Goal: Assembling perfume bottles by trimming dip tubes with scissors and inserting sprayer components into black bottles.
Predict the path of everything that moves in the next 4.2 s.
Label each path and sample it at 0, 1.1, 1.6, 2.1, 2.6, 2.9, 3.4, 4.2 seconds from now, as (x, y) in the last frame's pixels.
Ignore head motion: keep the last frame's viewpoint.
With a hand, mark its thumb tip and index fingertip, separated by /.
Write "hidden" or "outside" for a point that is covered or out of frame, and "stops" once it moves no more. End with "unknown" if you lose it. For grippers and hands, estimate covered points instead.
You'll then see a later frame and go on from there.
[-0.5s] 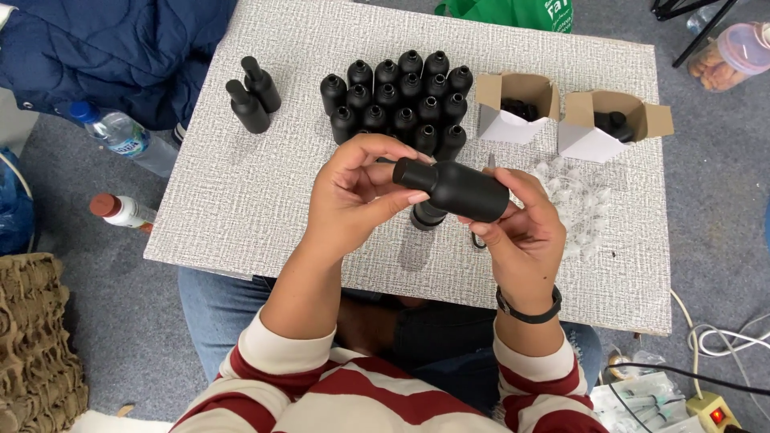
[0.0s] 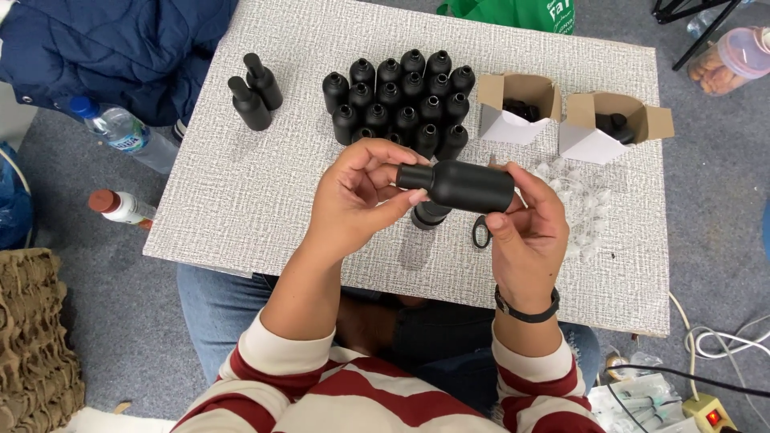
left hand: (423, 193)/(412, 161) (416, 187)/(413, 152) (417, 187)/(411, 156) (413, 187)/(402, 144) (411, 187)/(402, 160) (405, 182)/(399, 158) (410, 190)/(398, 152) (406, 184)/(398, 149)
right hand: (490, 214)/(516, 167) (492, 204)/(520, 161) (480, 209)/(505, 161) (482, 211)/(505, 166) (474, 217)/(503, 168) (475, 220)/(501, 178) (477, 218)/(495, 201) (463, 221)/(492, 171)

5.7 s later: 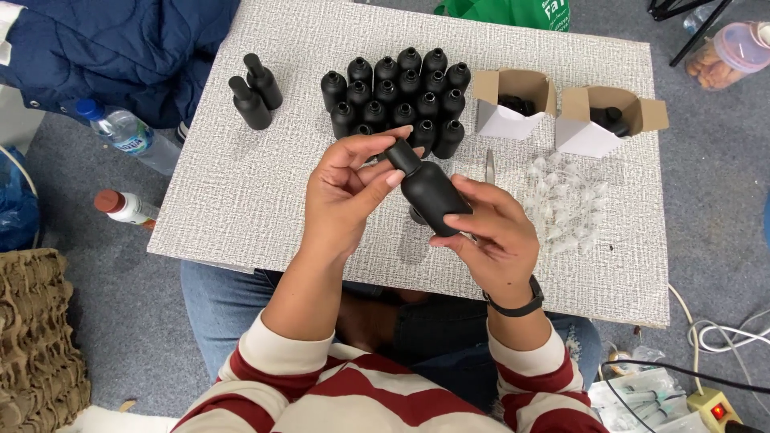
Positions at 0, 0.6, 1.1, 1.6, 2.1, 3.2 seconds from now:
capped matte black perfume bottle: (430, 190) (442, 216) (446, 230) (449, 210) (441, 216) (417, 210)
left hand: (402, 174)/(394, 135) (443, 235)/(450, 160) (447, 241)/(458, 177) (461, 248)/(459, 191) (432, 225)/(453, 191) (418, 232)/(426, 175)
right hand: (432, 238)/(449, 220) (406, 238)/(492, 175) (403, 248)/(470, 181) (431, 220)/(482, 169) (404, 240)/(482, 166) (402, 237)/(444, 157)

